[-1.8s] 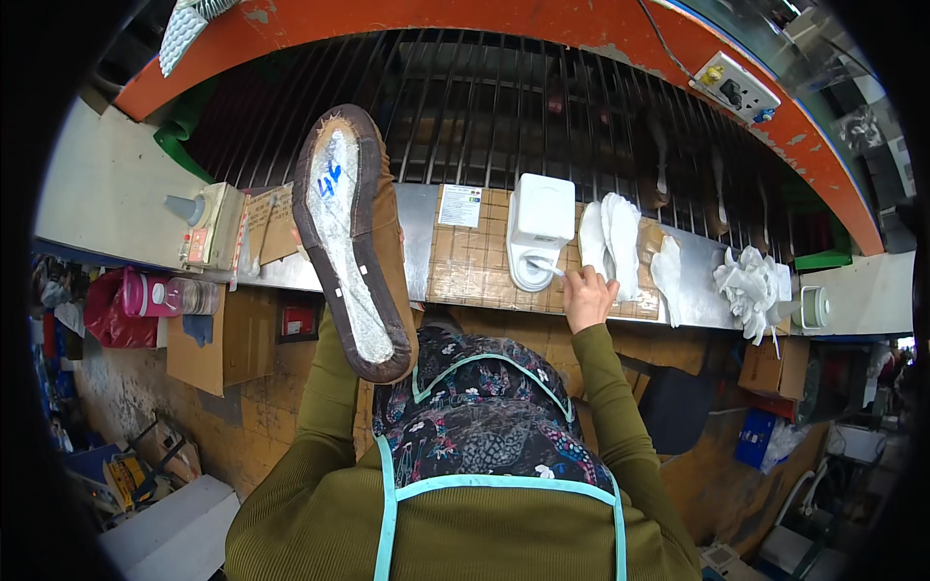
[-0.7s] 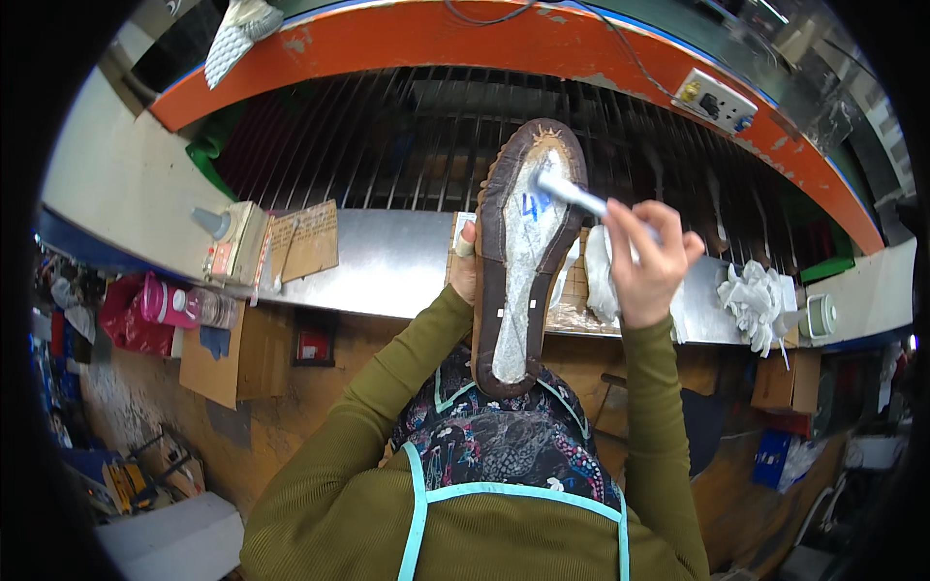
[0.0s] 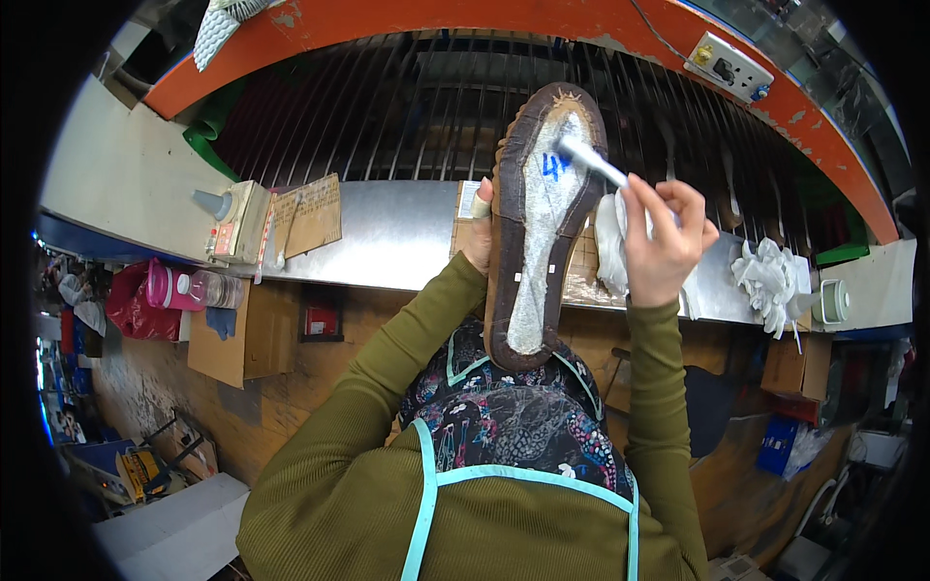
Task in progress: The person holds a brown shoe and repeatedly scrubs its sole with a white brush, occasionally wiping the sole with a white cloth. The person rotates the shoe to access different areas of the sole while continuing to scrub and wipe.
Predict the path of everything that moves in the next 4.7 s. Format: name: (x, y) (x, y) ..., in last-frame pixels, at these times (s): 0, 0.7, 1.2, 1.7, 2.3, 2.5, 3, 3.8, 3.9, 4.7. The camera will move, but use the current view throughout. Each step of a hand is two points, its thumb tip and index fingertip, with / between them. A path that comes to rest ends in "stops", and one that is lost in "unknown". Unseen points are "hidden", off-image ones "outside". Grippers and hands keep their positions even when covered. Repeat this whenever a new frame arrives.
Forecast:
brown shoe marked 46: (541, 228) (500, 225) (477, 224) (400, 224) (400, 224) (411, 222) (444, 217) (502, 225) (502, 224) (554, 198)
white brush: (600, 166) (610, 144) (536, 201) (567, 268) (578, 285) (578, 285) (578, 285) (578, 285) (578, 285) hidden
white sole-shaped cloth: hidden hidden hidden hidden (635, 240) (633, 237) (635, 229) (630, 224) (630, 223) (604, 317)
right hand: (625, 197)/(635, 179) (629, 170)/(637, 160) (565, 221)/(566, 210) (578, 279)/(581, 276) (632, 219)/(645, 224) (638, 219)/(646, 218) (640, 260)/(644, 253) (633, 234)/(636, 231) (633, 237)/(636, 232) (614, 322)/(616, 301)

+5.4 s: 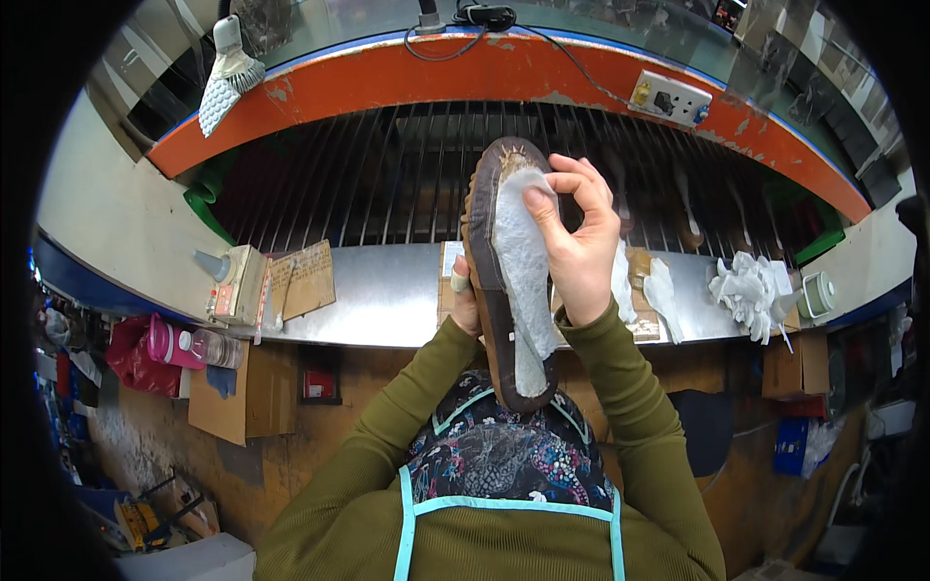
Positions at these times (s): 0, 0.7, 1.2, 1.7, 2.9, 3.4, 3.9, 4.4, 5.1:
brown shoe marked 46: (509, 273) (500, 275) (497, 275) (493, 275) (504, 276) (520, 276) (516, 279) (476, 291) (439, 303)
white sole-shaped cloth: (525, 261) (504, 254) (497, 261) (494, 265) (504, 264) (518, 264) (512, 267) (477, 282) (434, 293)
left hand: (449, 252)/(514, 229) (437, 249)/(505, 234) (429, 248)/(497, 226) (427, 249)/(494, 225) (438, 247)/(506, 223) (455, 246)/(524, 221) (453, 251)/(514, 232) (406, 266)/(466, 243) (381, 277)/(427, 256)
right hand: (529, 194)/(539, 190) (533, 321)/(542, 315) (521, 320)/(534, 324) (519, 331)/(529, 323) (507, 335)/(496, 280) (528, 286)/(512, 251) (530, 249)/(509, 212) (561, 233)/(543, 199) (571, 325)/(571, 318)

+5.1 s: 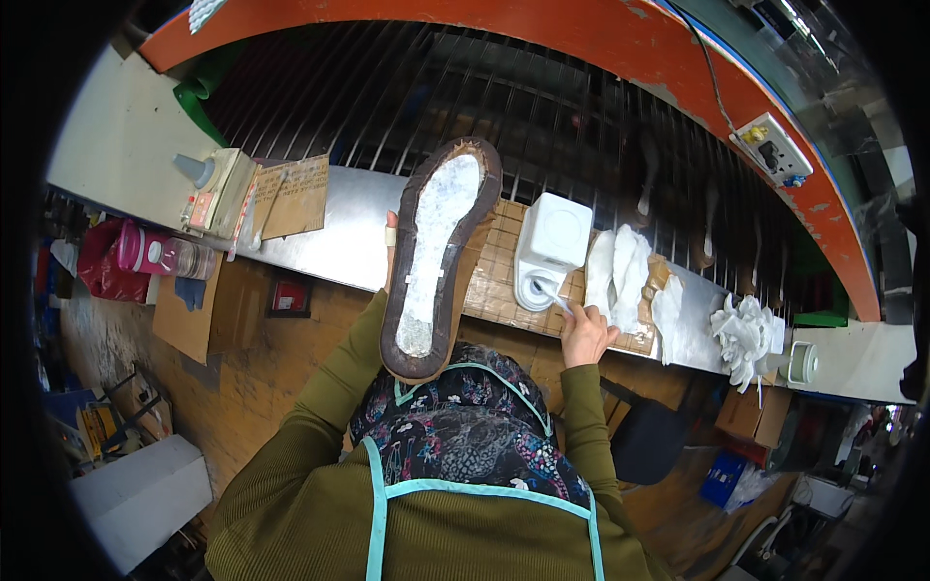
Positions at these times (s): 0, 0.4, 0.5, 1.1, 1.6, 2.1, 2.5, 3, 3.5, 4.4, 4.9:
brown shoe marked 46: (437, 259) (452, 245) (454, 243) (508, 272) (523, 278) (530, 277) (534, 283) (486, 254) (459, 237) (458, 252) (451, 253)
white brush: (557, 299) (559, 302) (564, 310) (596, 288) (553, 362) (551, 363) (594, 268) (532, 266) (541, 166) (548, 239) (571, 196)
white sole-shaped cloth: (434, 247) (443, 236) (446, 232) (499, 251) (526, 246) (531, 244) (532, 262) (490, 244) (463, 242) (457, 249) (450, 242)
left hand: (379, 215)/(436, 203) (386, 196)/(450, 189) (386, 192)/(452, 184) (454, 207)/(520, 206) (468, 204)/(535, 204) (477, 198)/(543, 200) (479, 227)/(532, 224) (425, 210)/(493, 205) (406, 200)/(468, 194) (402, 210)/(460, 204) unknown
right hand: (569, 315)/(571, 308) (567, 312)/(570, 313) (569, 314)/(569, 317) (603, 303)/(609, 294) (577, 354)/(587, 345) (574, 362)/(585, 350) (602, 280)/(612, 269) (558, 284)/(564, 271) (560, 205)/(567, 190) (568, 268)/(572, 262) (591, 224)/(597, 221)

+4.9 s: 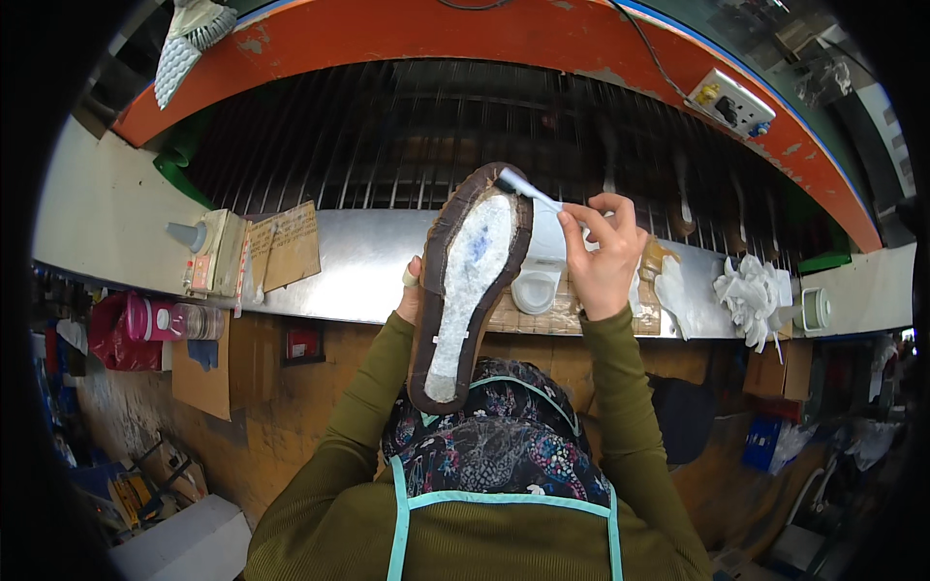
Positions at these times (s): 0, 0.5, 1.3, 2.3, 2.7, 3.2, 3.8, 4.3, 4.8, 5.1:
brown shoe marked 46: (442, 274) (436, 275) (472, 209) (481, 135) stops
white brush: (538, 196) (563, 302) hidden (561, 313) (561, 313) (555, 306) (548, 298) (552, 297) stops
white sole-shaped cloth: (442, 263) (434, 257) hidden hidden (479, 129) stops
brown shoe with white underside: (609, 157) (609, 157) (609, 157) (593, 165) (586, 168) (523, 276) (372, 298) (318, 327) (333, 327) (340, 341)
right hand: (567, 219)/(572, 214) (575, 315)/(578, 313) (550, 260)/(531, 248) (575, 198)/(607, 173) (570, 153)/(582, 145) (565, 325)/(556, 201) (553, 321)/(563, 307) (560, 309)/(562, 301) (565, 301)/(564, 298) (562, 298)/(563, 297)

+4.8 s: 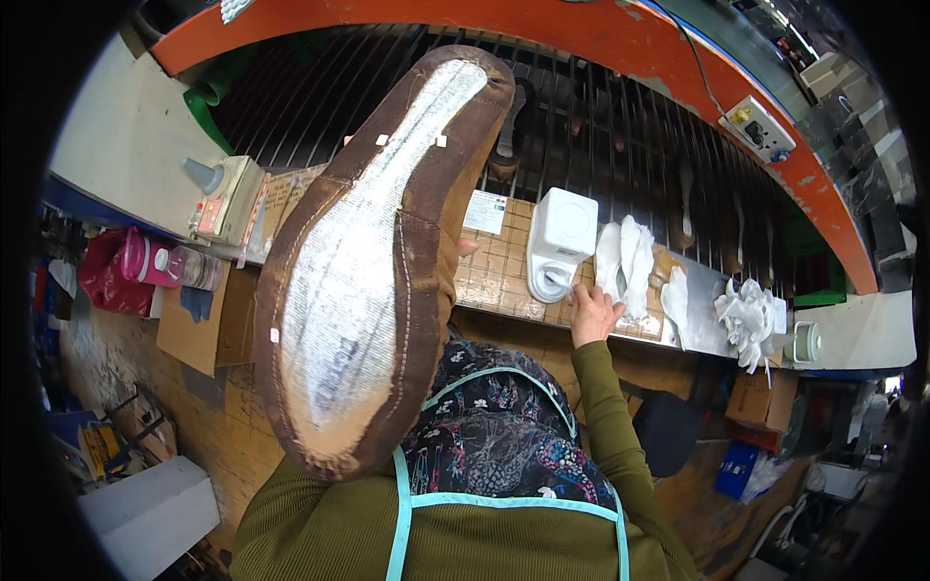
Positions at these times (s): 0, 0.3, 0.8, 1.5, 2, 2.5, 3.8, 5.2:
white brush: (565, 286) (564, 283) (572, 300) (621, 258) (647, 171) (654, 167) (610, 288) (592, 305)
brown shoe with white underside: (381, 261) (415, 269) (551, 265) (596, 248) (613, 266) (610, 263) (589, 261) (556, 270)
left hand: (442, 274)/(396, 214) (449, 268)/(396, 207) (491, 245)/(437, 198) (523, 230)/(528, 174) (532, 257)/(544, 207) (522, 250)/(533, 192) (541, 227)/(542, 213) (526, 246)/(520, 204)
right hand: (577, 295)/(577, 292) (575, 292)/(576, 291) (577, 300)/(573, 308) (624, 286)/(632, 260) (653, 203)/(661, 179) (659, 186)/(666, 164) (626, 296)/(627, 277) (602, 327)/(604, 307)

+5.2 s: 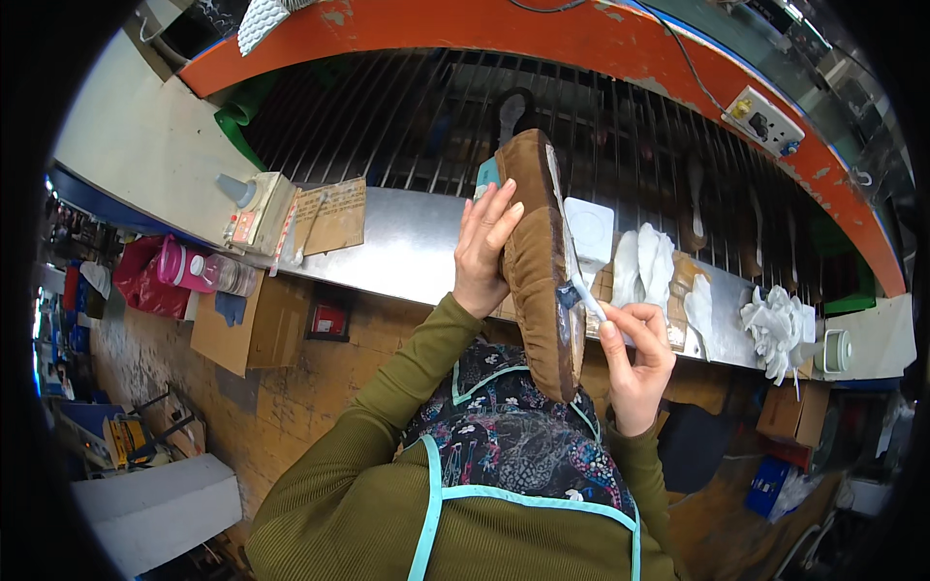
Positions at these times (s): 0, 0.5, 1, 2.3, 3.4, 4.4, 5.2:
white brush: (590, 302) (596, 281) (617, 314) (602, 281) (605, 235) (650, 255) (581, 285)
brown shoe with white underside: (542, 264) (543, 248) (554, 249) (552, 262) (589, 295) (574, 320) (391, 251)
left hand: (533, 248)/(519, 206) (533, 234)/(520, 187) (545, 240)/(532, 183) (552, 270)/(525, 202) (579, 387)/(608, 324) (558, 398)/(587, 349) (338, 229)/(430, 215)
right hand: (602, 325)/(603, 305) (611, 300)/(610, 282) (629, 325)/(629, 307) (607, 295)/(607, 274) (613, 226)/(609, 207) (652, 272)/(645, 261) (593, 293)/(596, 293)

